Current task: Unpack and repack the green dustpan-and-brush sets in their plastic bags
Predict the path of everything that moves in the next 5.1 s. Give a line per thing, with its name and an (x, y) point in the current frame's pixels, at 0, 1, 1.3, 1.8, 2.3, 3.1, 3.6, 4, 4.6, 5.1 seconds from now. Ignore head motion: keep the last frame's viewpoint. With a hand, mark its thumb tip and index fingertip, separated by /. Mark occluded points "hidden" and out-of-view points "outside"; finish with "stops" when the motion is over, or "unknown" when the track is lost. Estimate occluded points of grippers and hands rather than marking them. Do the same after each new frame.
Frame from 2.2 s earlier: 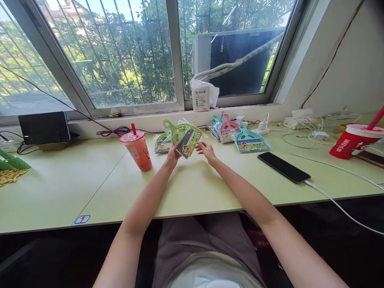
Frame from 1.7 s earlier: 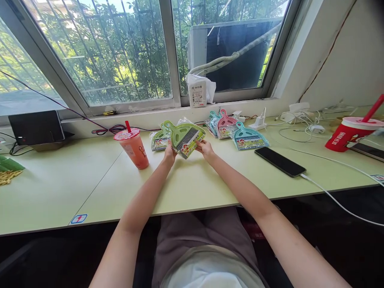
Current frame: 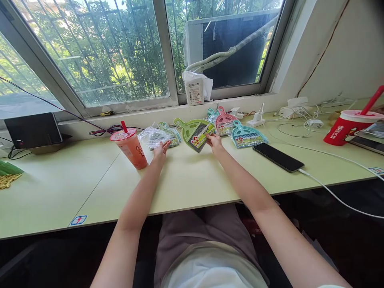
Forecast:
green dustpan: (195, 133) (184, 137) (177, 134) (185, 136) (179, 146) (177, 149) (192, 155) (193, 154) (190, 147) (183, 142)
green hand brush: (197, 134) (186, 139) (179, 137) (189, 136) (200, 143) (207, 147) (194, 154) (193, 156) (190, 148) (184, 143)
colorful printed label card: (203, 137) (196, 139) (211, 147) (213, 146) (213, 146) hidden hidden hidden (212, 146) (213, 149)
left hand: (161, 141)/(162, 139) (175, 139)/(175, 136) (167, 138)/(168, 136) (185, 141)/(184, 138) (169, 135)/(169, 142) (166, 142)/(166, 142) (187, 145)/(185, 146) (187, 144)/(187, 145) (184, 145)/(183, 146) (177, 141)/(176, 139)
right hand: (205, 134)/(207, 132) (196, 137)/(198, 138) (215, 133)/(219, 124) (186, 139)/(188, 138) (195, 133)/(198, 135) (201, 140)/(208, 138) (192, 138)/(193, 134) (188, 143)/(191, 142) (211, 135)/(209, 134) (212, 146)/(213, 142)

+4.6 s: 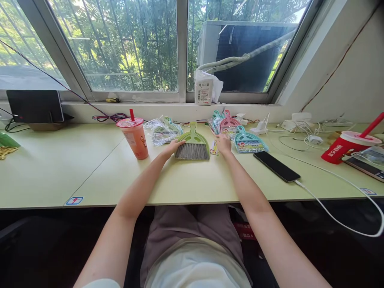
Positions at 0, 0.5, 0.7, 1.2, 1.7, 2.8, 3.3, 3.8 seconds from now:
green dustpan: (193, 145) (187, 139) (187, 139) (185, 140) (187, 140) (192, 140) stops
green hand brush: (193, 146) (187, 141) (187, 142) (185, 142) (188, 141) (193, 142) stops
colorful printed label card: (214, 147) (214, 150) (209, 151) (211, 145) (191, 151) (195, 149) stops
left hand: (187, 142)/(186, 144) (180, 137)/(179, 136) (181, 138)/(180, 138) (179, 137)/(178, 138) (182, 137)/(180, 138) (189, 142)/(186, 140) (189, 148)/(185, 140) (189, 149)/(186, 141)
right hand: (214, 136)/(212, 135) (213, 147)/(215, 143) (211, 146)/(213, 146) (207, 141)/(209, 142) (200, 148)/(206, 146) (203, 144)/(206, 144) stops

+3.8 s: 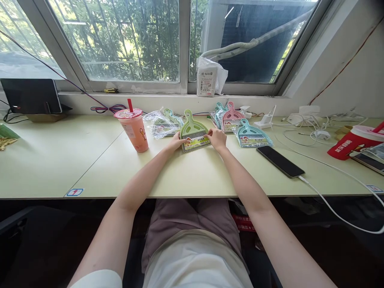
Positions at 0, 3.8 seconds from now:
right hand: (204, 134)/(208, 136) (211, 230)/(189, 181)

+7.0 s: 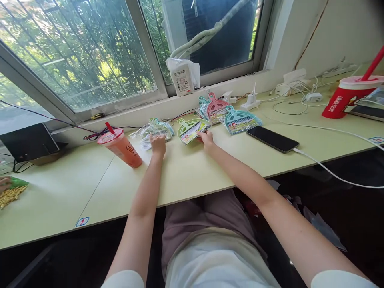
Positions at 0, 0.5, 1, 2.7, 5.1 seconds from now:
green dustpan: (192, 130) (191, 125) (187, 128) (182, 131) (187, 120)
green hand brush: (193, 130) (192, 125) (188, 129) (184, 131) (189, 121)
clear plastic bag: (150, 135) (157, 135) (154, 136) (170, 118) (185, 118)
left hand: (162, 140)/(167, 138) (169, 140)/(170, 140) (167, 145)/(165, 139) (170, 125)/(171, 124) unknown
right hand: (197, 132)/(199, 131) (198, 131)/(201, 129) (195, 131)/(197, 129) (189, 133)/(193, 132) (195, 128)/(199, 128)

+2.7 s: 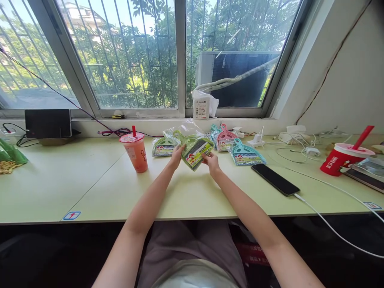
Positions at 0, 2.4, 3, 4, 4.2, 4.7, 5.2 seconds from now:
green dustpan: (195, 150) (202, 142) (201, 144) (198, 143) (199, 143) stops
green hand brush: (196, 150) (203, 143) (203, 146) (200, 145) (200, 145) stops
clear plastic bag: (189, 136) (202, 140) (202, 141) (199, 140) (200, 140) (203, 143) (202, 143)
colorful printed label card: (199, 154) (206, 149) (204, 153) (201, 152) (202, 151) (206, 152) (206, 151)
right hand: (200, 153)/(204, 153) (207, 150)/(211, 151) (210, 151)/(210, 152) (205, 151)/(207, 151) (205, 148)/(209, 151) (210, 147)/(213, 151) (209, 147)/(213, 152)

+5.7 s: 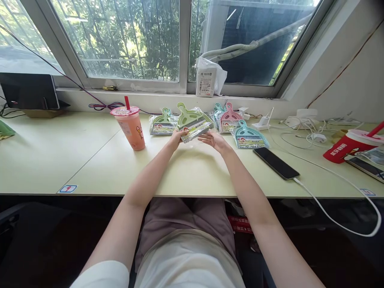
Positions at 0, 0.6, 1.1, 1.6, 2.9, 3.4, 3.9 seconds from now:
green dustpan: (193, 122) (190, 129) (192, 128) (192, 129) (198, 126) (200, 122) (192, 123)
clear plastic bag: (194, 123) (191, 131) (192, 130) (192, 130) (198, 126) (199, 122) (192, 124)
left hand: (190, 132)/(185, 128) (184, 136)/(184, 134) (189, 140)/(185, 137) (188, 140)/(182, 137) (192, 136)/(191, 130) (191, 128)/(189, 128) (178, 129)/(177, 130)
right hand: (208, 130)/(202, 133) (206, 133)/(205, 134) (208, 130)/(209, 131) (207, 130)/(205, 130) (211, 133)/(212, 132) (211, 131)/(212, 130) (201, 134)/(202, 134)

